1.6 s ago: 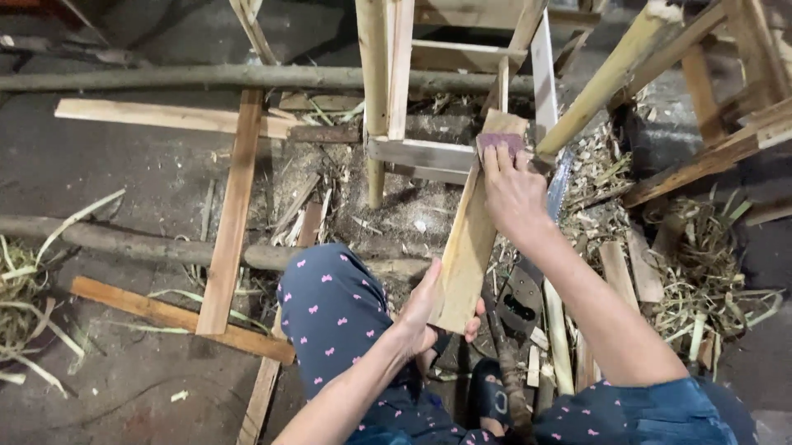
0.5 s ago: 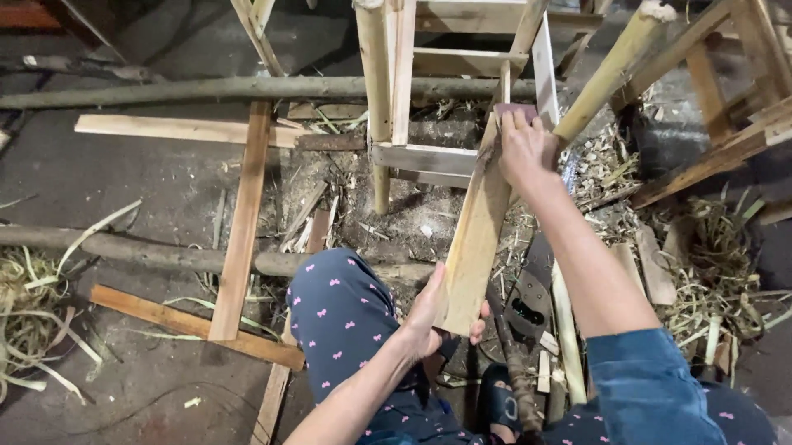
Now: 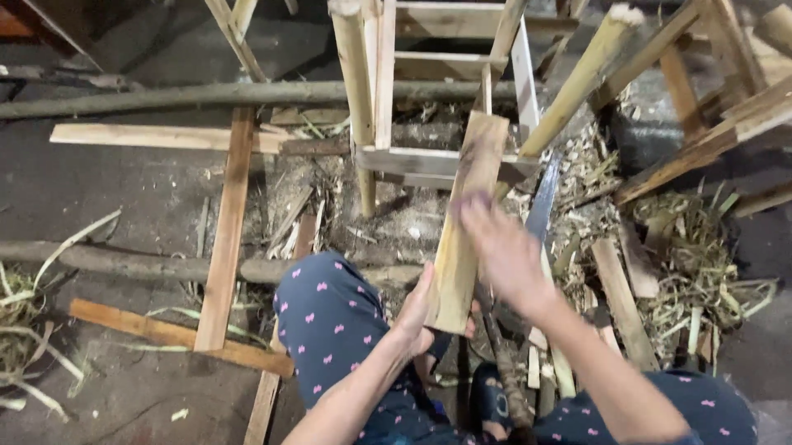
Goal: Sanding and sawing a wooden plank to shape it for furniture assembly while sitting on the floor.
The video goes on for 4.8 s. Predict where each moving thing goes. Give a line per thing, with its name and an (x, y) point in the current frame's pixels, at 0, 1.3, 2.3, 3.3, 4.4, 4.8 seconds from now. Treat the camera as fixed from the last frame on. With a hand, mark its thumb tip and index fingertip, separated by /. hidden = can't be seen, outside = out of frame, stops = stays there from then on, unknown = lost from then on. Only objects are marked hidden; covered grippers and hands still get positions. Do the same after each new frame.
maroon sandpaper piece: (471, 208) (488, 155) (469, 180) (469, 165) (477, 157) (488, 144)
left hand: (427, 256)/(466, 285) (423, 252)/(471, 284) (414, 252)/(464, 277) (454, 282)/(454, 280) stops
right hand: (498, 233)/(466, 205) (508, 184)/(485, 162) (482, 203)/(457, 183) (484, 195)/(464, 166) (494, 190)/(476, 159) (498, 182)/(482, 145)

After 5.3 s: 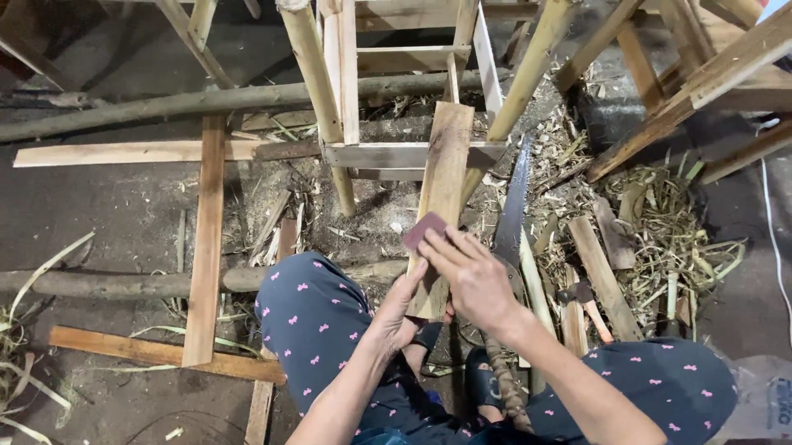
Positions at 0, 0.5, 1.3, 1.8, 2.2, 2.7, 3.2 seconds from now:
short pale wooden plank: (441, 204) (441, 207) (442, 206) (443, 205) (442, 211) (447, 221) (465, 234)
maroon sandpaper piece: (428, 236) (420, 253) (430, 260) (431, 259) (436, 261) (439, 267) (454, 285)
long-handled billhook with curved dark blade: (505, 377) (505, 377) (505, 377) (505, 377) (505, 377) (530, 353) (634, 315)
left hand: (427, 263)/(438, 266) (417, 260)/(436, 259) (423, 261)/(437, 269) (438, 273)/(437, 273) (443, 270)/(440, 276) (445, 282)/(457, 284) (459, 301)/(473, 303)
right hand: (459, 264)/(421, 244) (455, 293)/(419, 261) (442, 271)/(459, 257) (443, 264)/(456, 255) (474, 282)/(481, 266) (543, 393)/(538, 367) (683, 345)/(670, 340)

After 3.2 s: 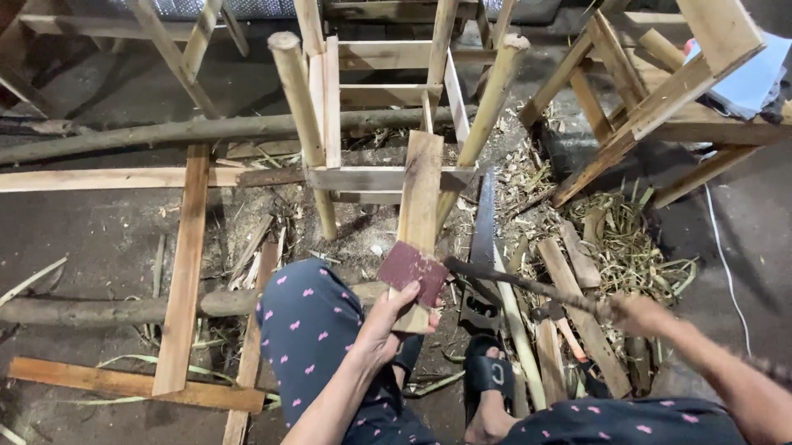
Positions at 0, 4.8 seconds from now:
long-handled billhook with curved dark blade: (575, 300) (535, 294)

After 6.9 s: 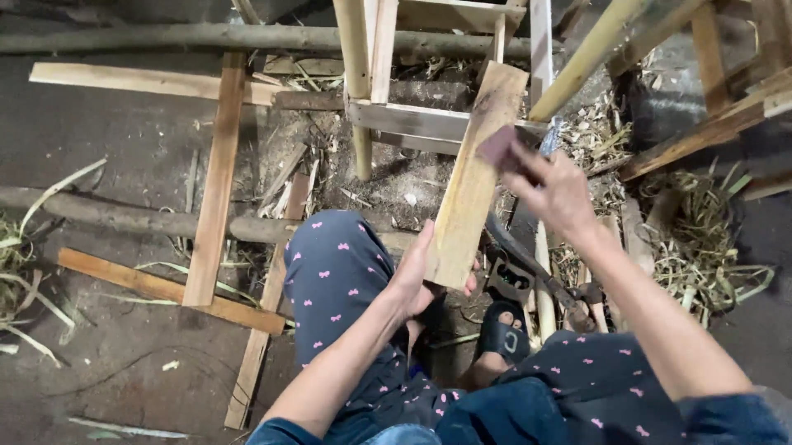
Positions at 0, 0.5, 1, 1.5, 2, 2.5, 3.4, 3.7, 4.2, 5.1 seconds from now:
short pale wooden plank: (476, 177) (507, 177) (517, 176) (519, 167) (517, 163) (522, 173) (531, 201) (525, 193) stops
maroon sandpaper piece: (501, 150) (511, 190) (519, 207) (557, 143) (553, 141) (557, 143) (499, 231) (484, 216) (547, 147) (523, 162)
left hand: (424, 211)/(469, 242) (446, 211)/(489, 247) (449, 212)/(490, 248) (452, 208)/(490, 242) (452, 199)/(489, 235) (475, 192)/(515, 229) (470, 229)/(504, 258) (471, 230)/(496, 251) (476, 223)/(507, 248) (479, 221)/(498, 231)
right hand: (497, 188)/(500, 162) (514, 221)/(515, 187) (528, 216)/(520, 189) (545, 182)/(546, 144) (553, 172)/(556, 136) (557, 171)/(558, 130) (507, 224)/(497, 199) (502, 225)/(502, 191) (538, 180)/(545, 145) (527, 182)/(529, 145)

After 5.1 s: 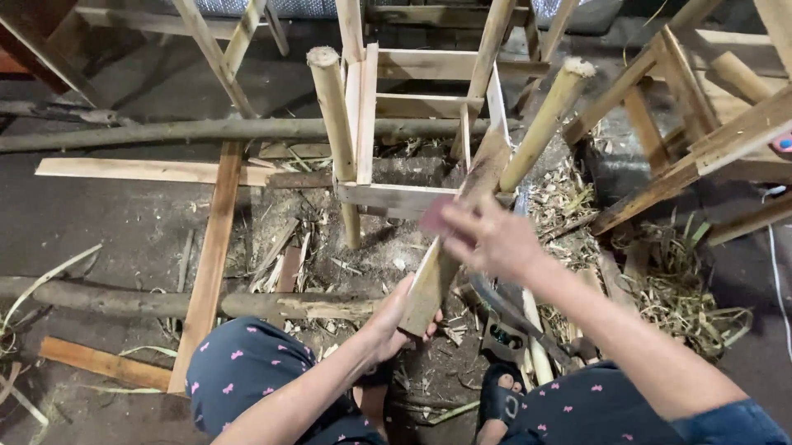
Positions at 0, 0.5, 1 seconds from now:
left hand: (416, 274)/(437, 281) (411, 261)/(437, 289) (415, 257)/(432, 285)

